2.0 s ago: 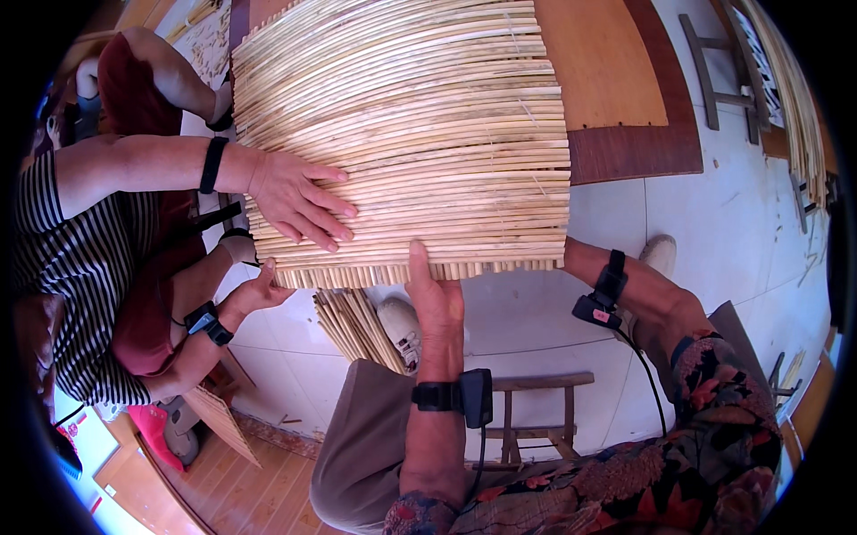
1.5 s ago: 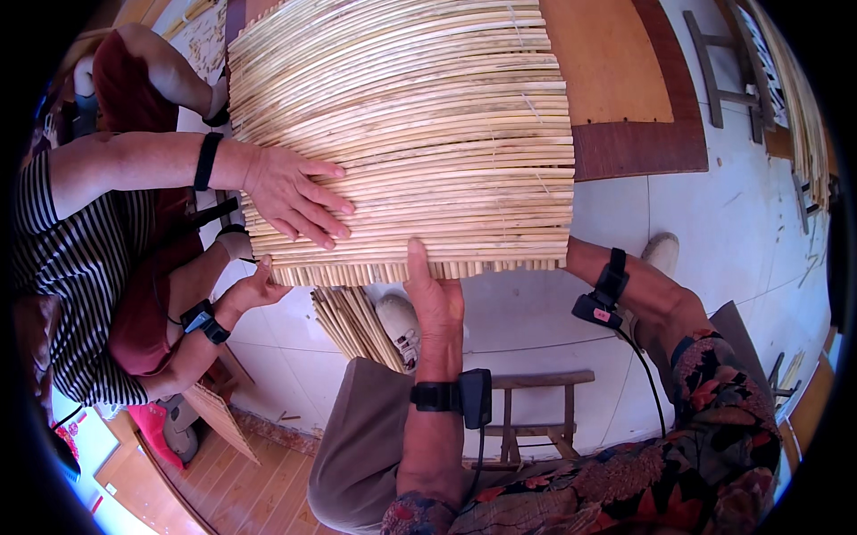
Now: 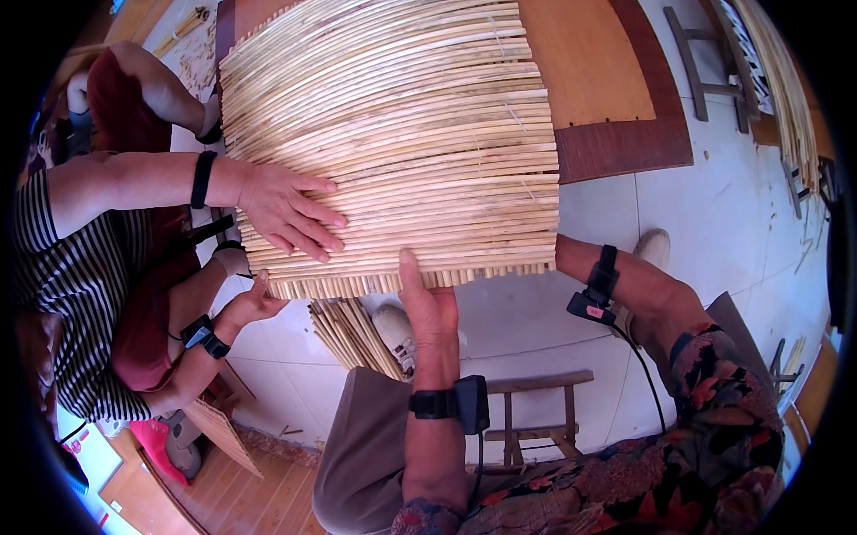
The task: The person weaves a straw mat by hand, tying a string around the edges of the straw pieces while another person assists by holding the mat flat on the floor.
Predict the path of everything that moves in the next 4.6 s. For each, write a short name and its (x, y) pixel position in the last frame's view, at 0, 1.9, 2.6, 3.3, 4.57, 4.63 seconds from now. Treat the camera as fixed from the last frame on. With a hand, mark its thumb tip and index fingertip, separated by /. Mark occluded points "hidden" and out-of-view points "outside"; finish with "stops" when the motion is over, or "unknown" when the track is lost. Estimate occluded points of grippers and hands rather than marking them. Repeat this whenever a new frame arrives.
thin white string with needle: hidden hidden (528, 318) (562, 365) (533, 350) (537, 338)
woven straw mat: (391, 144) (365, 131) (381, 122) stops
left hand: (402, 253)/(406, 234) (381, 237)/(392, 217) (523, 335)/(533, 311) (504, 360)/(507, 341) (527, 377)/(542, 366) (523, 370)/(541, 358)
right hand: (494, 224)/(476, 217) (506, 223)/(505, 236) (529, 341)/(536, 331) (603, 383)/(617, 377) (548, 342)/(531, 344) (547, 329)/(532, 332)

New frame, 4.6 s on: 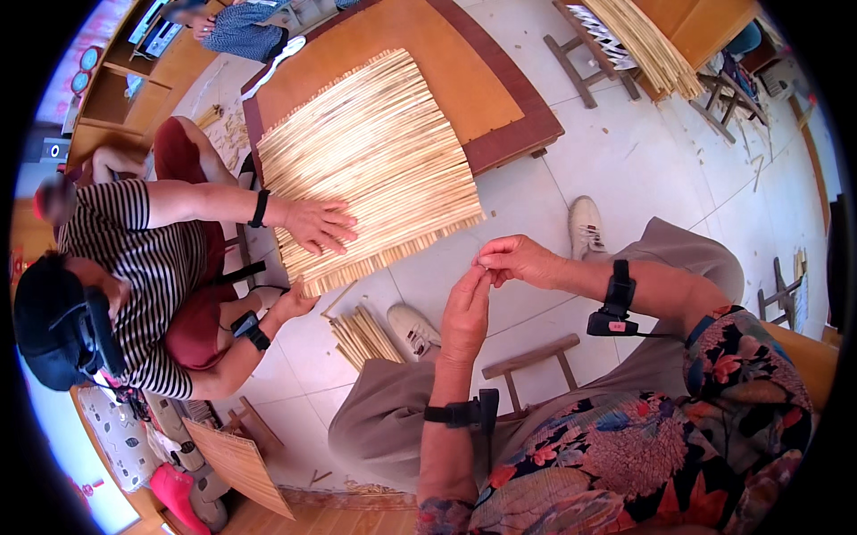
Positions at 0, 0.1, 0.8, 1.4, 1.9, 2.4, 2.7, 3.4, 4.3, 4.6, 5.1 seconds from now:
woven straw mat: (368, 169) (368, 169) (373, 170) (378, 182) (379, 186) (381, 185) (382, 185) (380, 188) (381, 186) (378, 185) (372, 168)
left hand: (484, 290)/(487, 272) (482, 290)/(488, 271) (387, 244)/(400, 237) (394, 236)/(395, 236) (393, 238)/(394, 239) (393, 239)/(394, 238) (393, 238)/(394, 237) (393, 242)/(394, 240) (394, 239)/(396, 238) (394, 240)/(396, 238) (400, 235)/(398, 234)
right hand: (486, 255)/(479, 265) (487, 253)/(480, 261) (468, 246)/(469, 246) (474, 244)/(472, 241) (490, 247)/(488, 245) (484, 249)/(482, 248) (486, 247)/(484, 247) (486, 248)/(485, 249) (483, 247)/(481, 250) (488, 249)/(485, 252) (505, 255)/(502, 249)

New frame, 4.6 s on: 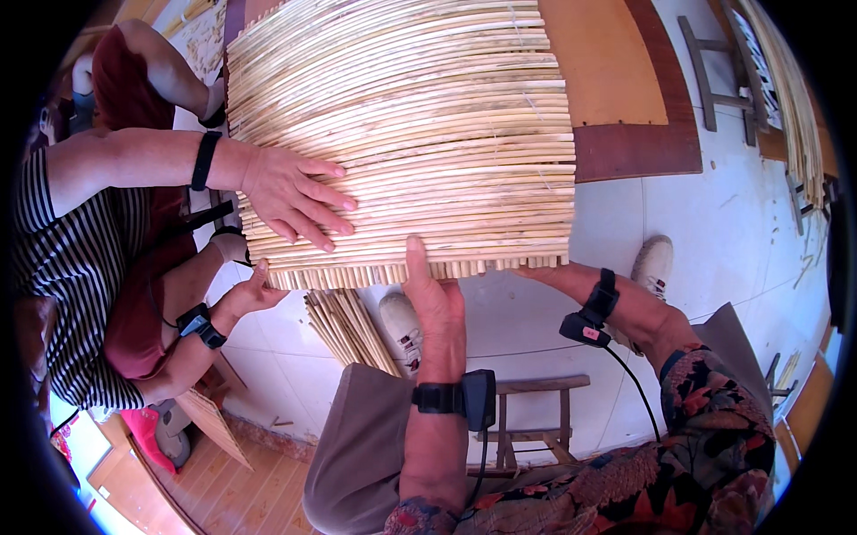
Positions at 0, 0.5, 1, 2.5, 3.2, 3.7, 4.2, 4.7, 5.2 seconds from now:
thin white string with needle: hidden hidden hidden hidden (409, 9) (487, 90) (529, 103) (523, 120) (521, 124)
woven straw mat: (402, 138) (395, 105) (384, 113) (376, 112) (375, 112) (378, 111) (382, 110) stops
left hand: (411, 240)/(412, 223) (420, 227)/(415, 212) (430, 221)/(429, 208) (432, 220)/(436, 210) stops
right hand: (536, 268)/(529, 266) (561, 299)/(559, 286) (471, 241)/(475, 233) (490, 229)/(482, 217) unknown

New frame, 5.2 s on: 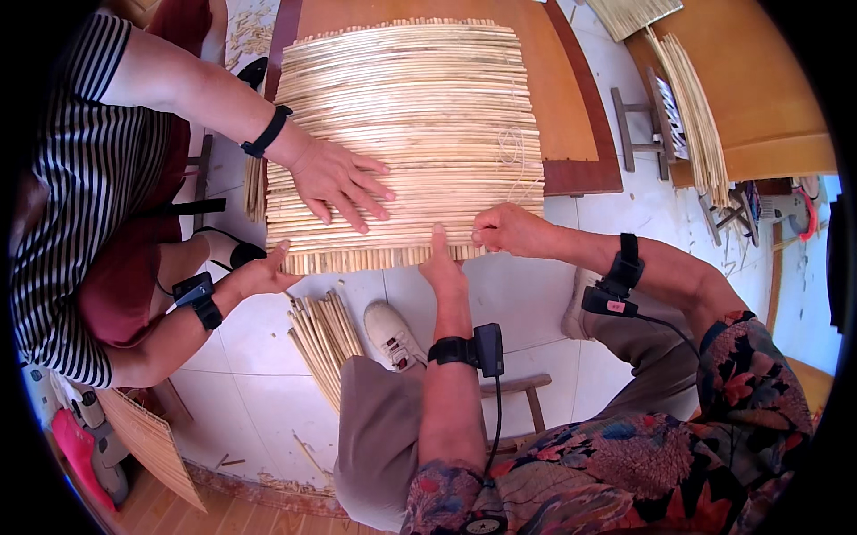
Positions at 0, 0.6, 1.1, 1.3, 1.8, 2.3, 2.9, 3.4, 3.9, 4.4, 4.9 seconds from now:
left hand: (436, 225)/(430, 223) (391, 238)/(396, 233) (393, 231)/(388, 227) (395, 230)/(389, 229) (395, 229)/(392, 228) (400, 228)/(397, 225) stops
right hand: (473, 236)/(480, 245) (499, 185)/(492, 183) (470, 220)/(462, 223) (473, 210)/(464, 210) (459, 219)/(458, 218) (454, 235)/(450, 232) (446, 236)/(445, 236) (440, 232)/(442, 230) (443, 226)/(438, 229) (438, 229)/(450, 229) (441, 229)/(448, 229)

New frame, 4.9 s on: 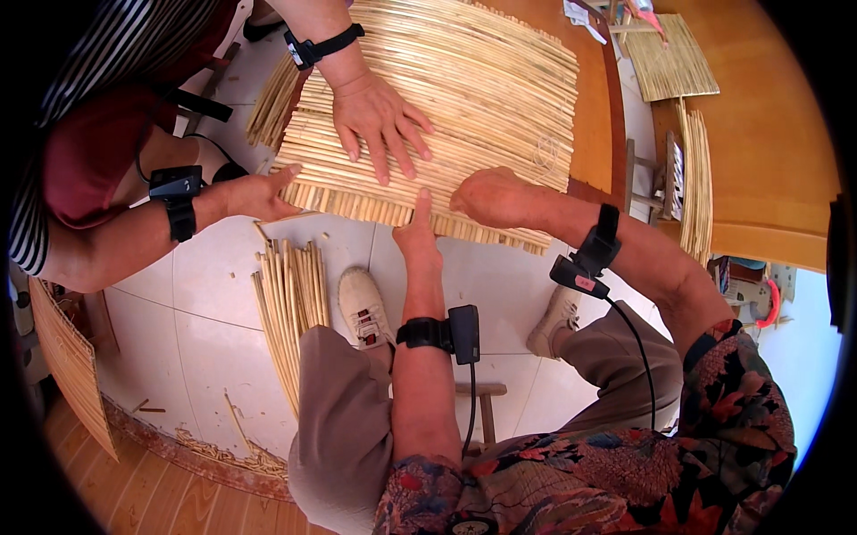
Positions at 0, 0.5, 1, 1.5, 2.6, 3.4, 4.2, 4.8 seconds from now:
thin white string with needle: (548, 151) (546, 155) (540, 169) (535, 172) (538, 176) (537, 174) (523, 186) (502, 200)
left hand: (423, 191)/(413, 191) (425, 192)/(417, 193) (426, 188)/(424, 196) (428, 190)/(427, 196) (427, 193)/(427, 199) (422, 195)/(421, 198) (413, 193)/(409, 207) (401, 203)/(400, 211)
right hand: (464, 207)/(467, 210) (467, 214)/(469, 216) (479, 215)/(475, 211) (471, 219)/(469, 218) (464, 223)/(462, 221) (433, 220)/(430, 208) (460, 289)/(459, 286) (437, 237)/(438, 216)

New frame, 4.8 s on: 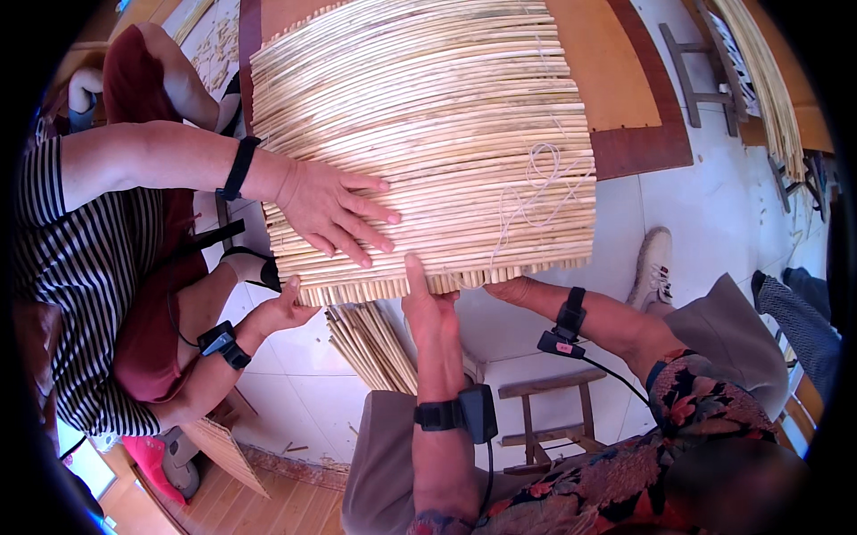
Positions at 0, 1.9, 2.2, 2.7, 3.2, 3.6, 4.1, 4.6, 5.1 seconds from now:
thin white string with needle: (536, 185) (547, 183) (548, 178) (546, 178) (537, 163) (518, 168) (495, 215) (493, 234) (498, 230)
left hand: (408, 255)/(422, 251) (412, 254)/(421, 244) (415, 251)/(424, 240) (413, 252)/(421, 240) (414, 246)/(429, 236) (418, 243)/(426, 229) (422, 239)/(431, 226) (422, 244)/(435, 237) (421, 242)/(436, 240)
right hand: (473, 258)/(471, 232) (484, 286)/(477, 268) (489, 286)/(481, 268) (494, 290)/(485, 274) (543, 269)/(540, 267) (557, 222)/(548, 214) (665, 195)/(658, 190) (478, 260)/(485, 259) (478, 259)/(482, 258)

